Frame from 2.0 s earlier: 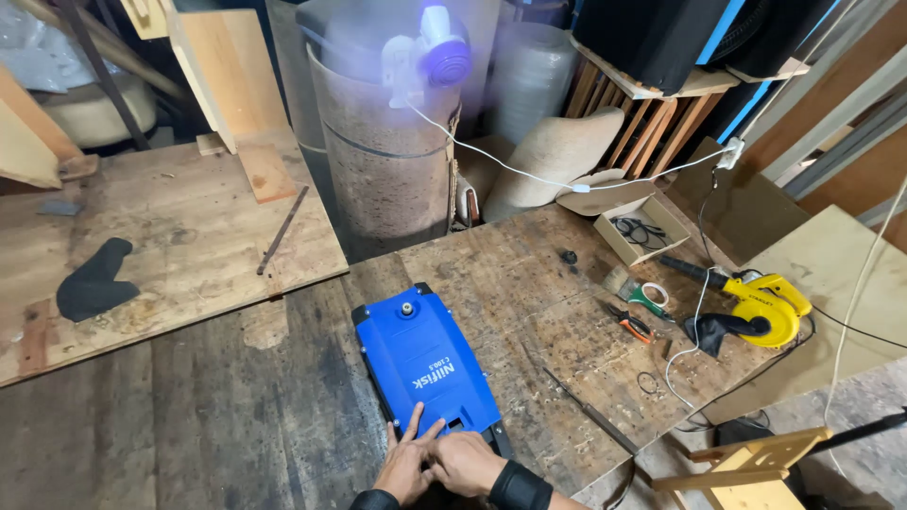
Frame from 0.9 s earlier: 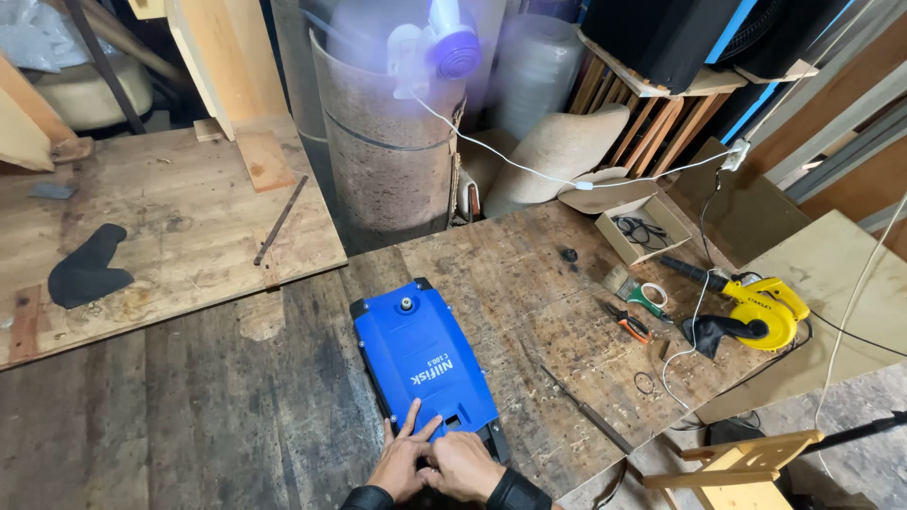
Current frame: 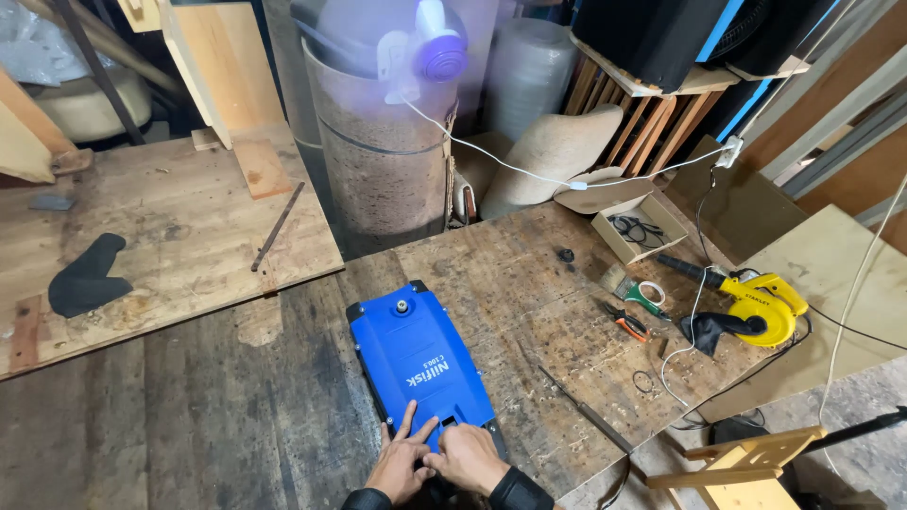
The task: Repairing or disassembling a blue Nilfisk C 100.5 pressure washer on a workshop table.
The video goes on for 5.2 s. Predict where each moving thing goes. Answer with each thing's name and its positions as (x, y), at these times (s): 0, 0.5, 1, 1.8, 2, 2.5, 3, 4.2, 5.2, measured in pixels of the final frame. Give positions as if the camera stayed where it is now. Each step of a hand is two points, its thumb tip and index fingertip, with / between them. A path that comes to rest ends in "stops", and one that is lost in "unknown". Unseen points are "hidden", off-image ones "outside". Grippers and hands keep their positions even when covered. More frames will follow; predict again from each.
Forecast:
left hand: (427, 474)/(422, 469) (433, 477)/(439, 458) (426, 465)/(425, 460) (422, 442)/(428, 426) (423, 443)/(424, 445) (417, 456)/(418, 449) (413, 458)/(415, 452) (419, 464)/(427, 433) (413, 462)/(433, 416)
right hand: (426, 461)/(451, 460) (428, 472)/(427, 465) (417, 458)/(434, 459) (412, 441)/(430, 453) (416, 444)/(433, 453) (428, 450)/(421, 443) (422, 434)/(436, 434) (421, 451)/(423, 442) (409, 454)/(405, 435)

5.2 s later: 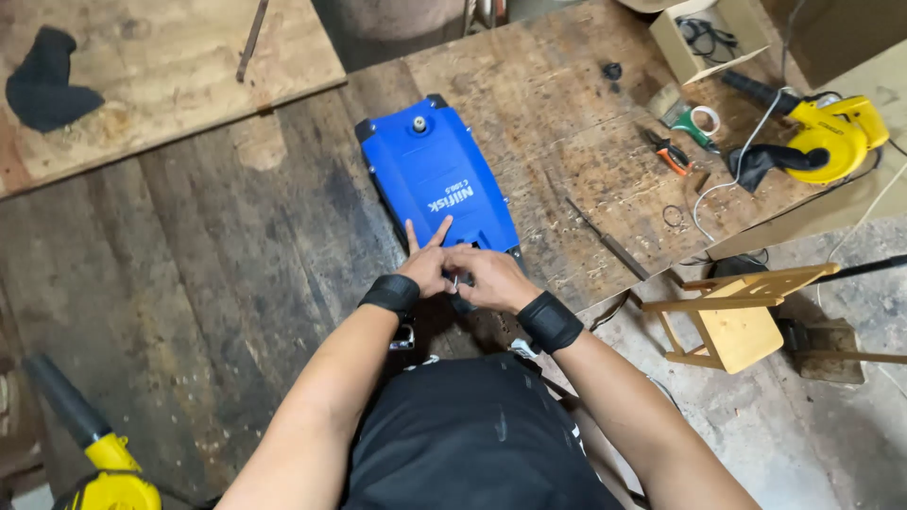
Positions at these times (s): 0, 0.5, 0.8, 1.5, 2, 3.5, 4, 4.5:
left hand: (453, 292)/(472, 251) (452, 290)/(458, 282) (458, 291)/(460, 281) (458, 286)/(456, 278) (450, 287)/(452, 276) (448, 286)/(448, 286) stops
right hand: (456, 285)/(451, 268) (470, 280)/(455, 275) (466, 279)/(456, 271) (467, 270)/(459, 263) (464, 270)/(457, 266) (465, 275)/(456, 270) (451, 271)/(464, 264) (452, 278)/(454, 269)

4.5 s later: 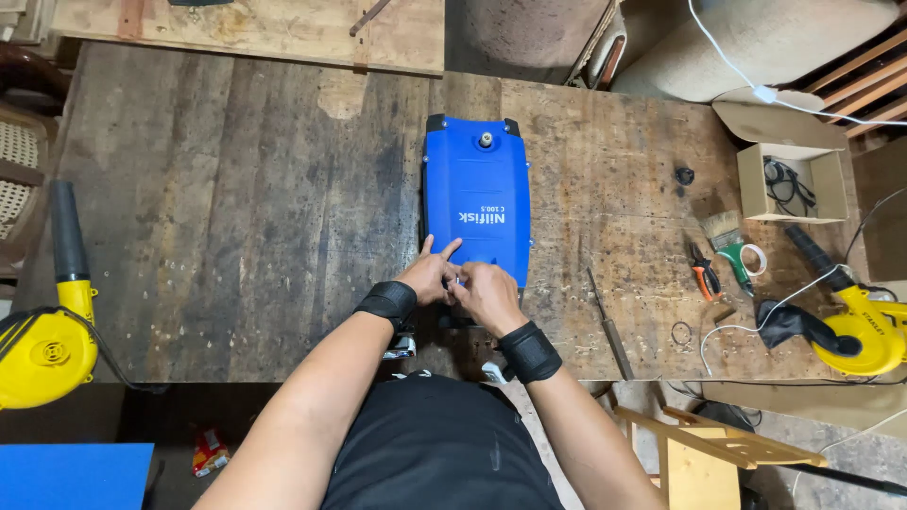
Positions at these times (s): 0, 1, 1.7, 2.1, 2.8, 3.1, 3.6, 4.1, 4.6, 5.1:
left hand: (448, 301)/(452, 295) (450, 299)/(469, 275) (447, 302)/(455, 293) (446, 305)/(447, 298) (446, 299)/(448, 285) (443, 270)/(463, 237) (434, 253)/(458, 213) (441, 302)/(447, 287) (443, 295)/(451, 286) (445, 300)/(444, 289)

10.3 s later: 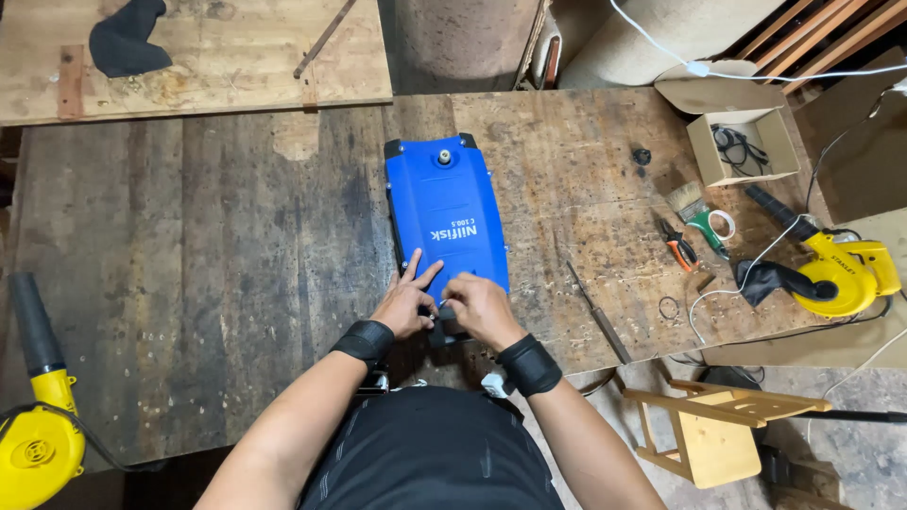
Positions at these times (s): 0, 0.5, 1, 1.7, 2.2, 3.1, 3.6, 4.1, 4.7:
small metal hex key: (441, 307) (513, 311) (523, 321) (506, 319) (507, 321) (513, 304) (514, 303) (511, 303) (506, 310)
left hand: (428, 328)/(429, 319) (417, 305)/(408, 303) (316, 341)/(307, 342) (253, 336)/(249, 325) (281, 331)/(279, 322) (334, 291)/(328, 279) (461, 333)/(486, 296) (450, 324)/(482, 307) (450, 349)/(477, 309)
right hand: (450, 302)/(449, 297) (517, 312)/(516, 306) (526, 322)/(527, 319) (510, 318)/(512, 316) (509, 324)/(512, 323) (525, 302)/(526, 298) (520, 304)/(522, 297) (516, 303)/(514, 297) (522, 309)/(509, 303)

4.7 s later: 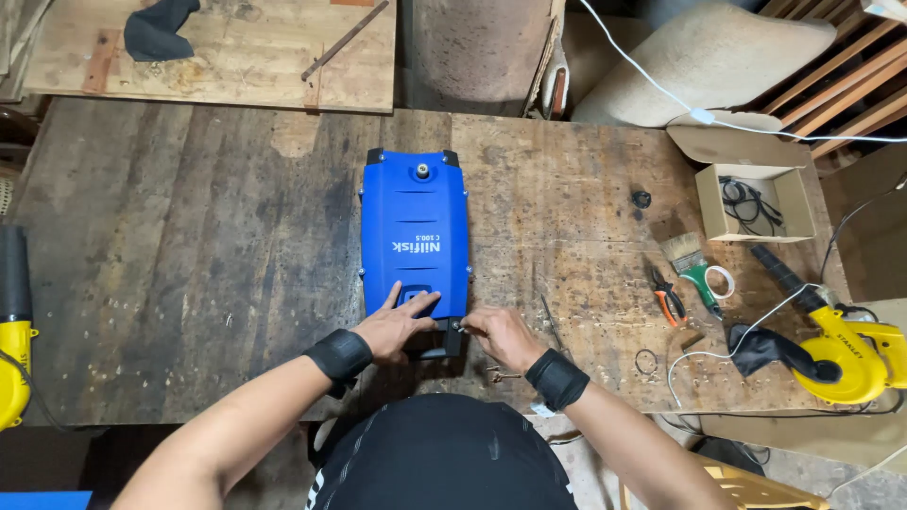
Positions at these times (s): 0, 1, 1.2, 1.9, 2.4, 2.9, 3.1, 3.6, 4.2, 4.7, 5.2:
left hand: (400, 360)/(436, 323) (444, 338)/(456, 331) (450, 337)/(454, 331) (459, 330)/(445, 330) (463, 325)/(449, 325) (464, 329)/(449, 324) (469, 328)/(453, 321) (462, 329)/(459, 323) (458, 324)/(461, 316) (450, 336)/(460, 319) (448, 340)/(454, 312)
right hand: (479, 330)/(466, 322) (475, 333)/(465, 325) (470, 334)/(464, 325) (455, 343)/(469, 331) (463, 338)/(472, 331) (470, 333)/(470, 329) (471, 328)/(469, 323) (473, 328)/(475, 323) (459, 323)/(485, 328) (464, 323)/(486, 325) (460, 328)/(454, 315)

